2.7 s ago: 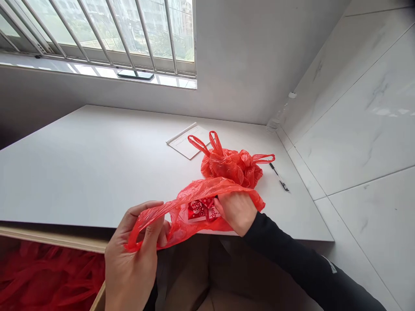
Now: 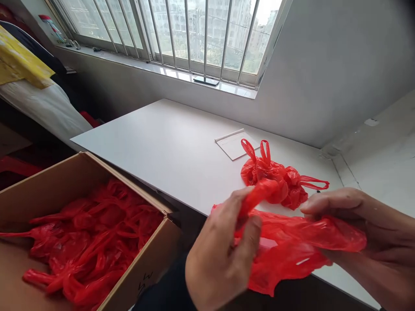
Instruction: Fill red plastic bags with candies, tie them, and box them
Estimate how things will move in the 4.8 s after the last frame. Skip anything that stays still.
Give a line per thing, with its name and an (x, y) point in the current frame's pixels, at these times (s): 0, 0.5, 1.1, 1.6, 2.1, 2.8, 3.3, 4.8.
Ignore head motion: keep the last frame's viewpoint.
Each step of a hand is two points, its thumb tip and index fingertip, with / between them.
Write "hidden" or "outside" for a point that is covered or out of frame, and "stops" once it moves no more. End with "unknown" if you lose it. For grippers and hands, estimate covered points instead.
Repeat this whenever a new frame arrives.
red plastic bag of candies: (285, 246) (253, 262) (208, 245) (224, 235) (231, 220) (237, 208) (242, 195) (238, 181)
left hand: (270, 236)/(263, 210) (290, 304)/outside (226, 234)/(234, 233) (224, 219)/(239, 215) (243, 196)/(249, 205) (227, 179)/(244, 170) (226, 177)/(250, 162) (212, 174)/(217, 172)

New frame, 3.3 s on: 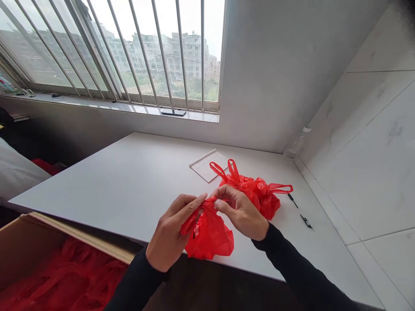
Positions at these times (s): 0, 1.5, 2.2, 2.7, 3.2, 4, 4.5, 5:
red plastic bag of candies: (209, 232) (210, 212) (206, 212) (206, 214) (204, 225) outside outside hidden
left hand: (194, 214)/(210, 196) (183, 212)/(191, 206) (183, 211)/(186, 207) (178, 207)/(186, 211) (207, 224)/(204, 218) outside outside (190, 214)/(187, 203)
right hand: (213, 202)/(212, 203) (235, 196)/(236, 200) (235, 194)/(234, 196) (237, 194)/(236, 197) (228, 218)/(229, 221) (220, 244)/(221, 232) (230, 210)/(234, 202) (251, 185)/(248, 184)

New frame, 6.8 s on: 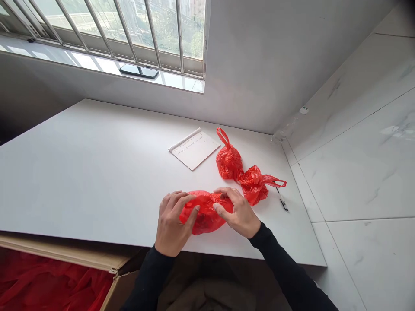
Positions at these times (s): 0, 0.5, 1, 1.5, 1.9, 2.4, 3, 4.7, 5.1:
red plastic bag of candies: (206, 213) (207, 211) (208, 213) (199, 218) (199, 225) (202, 224) (205, 226) (202, 220) (205, 214)
left hand: (191, 207)/(190, 199) (186, 198)/(188, 200) (180, 202)/(181, 199) (168, 211)/(169, 209) (180, 217)/(172, 227) (187, 227)/(178, 221) (187, 219)/(191, 205) (180, 219)/(170, 195) (171, 230)/(173, 212)
right hand: (221, 204)/(218, 195) (238, 195)/(234, 194) (252, 194)/(251, 192) (219, 217)/(217, 224) (220, 216)/(217, 199) (224, 207)/(222, 207) (222, 226)/(216, 221) unknown

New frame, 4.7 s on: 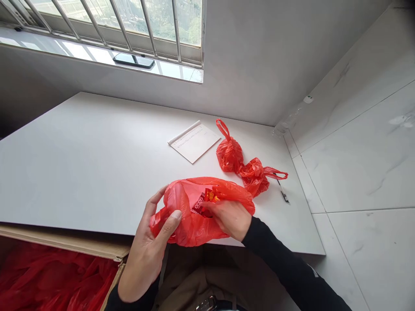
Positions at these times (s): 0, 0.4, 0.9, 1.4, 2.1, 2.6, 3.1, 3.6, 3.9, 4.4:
red plastic bag of candies: (201, 211) (204, 205) (209, 210) (215, 211) (224, 224) (218, 222) (212, 220) (210, 212) (207, 219) (210, 225)
left hand: (179, 209)/(169, 186) (170, 220)/(172, 203) (180, 229)/(189, 224) (156, 197)/(178, 185) (239, 208)/(239, 231) (220, 214)/(223, 220) (198, 205)/(219, 189) (180, 226)/(185, 204) (210, 224)/(208, 202) (212, 232)/(208, 208)

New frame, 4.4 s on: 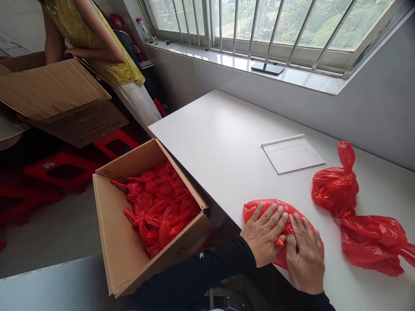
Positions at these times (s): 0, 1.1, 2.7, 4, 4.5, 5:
red plastic bag of candies: (282, 232) (135, 227) hidden hidden hidden hidden
red plastic bag of candies: (373, 244) (373, 244) (313, 209) (315, 213) (319, 213) (333, 222)
left hand: (284, 239)/(289, 215) (133, 212)/(129, 213) (278, 207)/(279, 196) (296, 202)/(297, 181) (303, 201)/(290, 176) (290, 200)/(286, 196)
right hand: (291, 235)/(290, 216) (339, 250)/(325, 231) (354, 230)/(349, 217) (364, 236)/(370, 223) (372, 239)/(373, 233) outside

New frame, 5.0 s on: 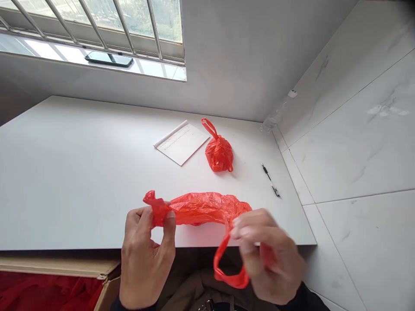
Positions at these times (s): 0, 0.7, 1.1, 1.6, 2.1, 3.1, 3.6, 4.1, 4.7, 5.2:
red plastic bag of candies: (204, 210) (205, 212) (201, 211) (201, 213) (203, 215) (198, 222) (195, 227) (200, 225) (204, 222) (209, 224)
left hand: (171, 215)/(171, 210) (174, 219)/(165, 217) (172, 228)/(171, 217) (164, 233)/(165, 219) (177, 236)/(175, 212) (169, 241)/(166, 221) (161, 246)/(158, 226) (166, 249)/(162, 228) (151, 239)/(152, 205) (152, 222)/(154, 208)

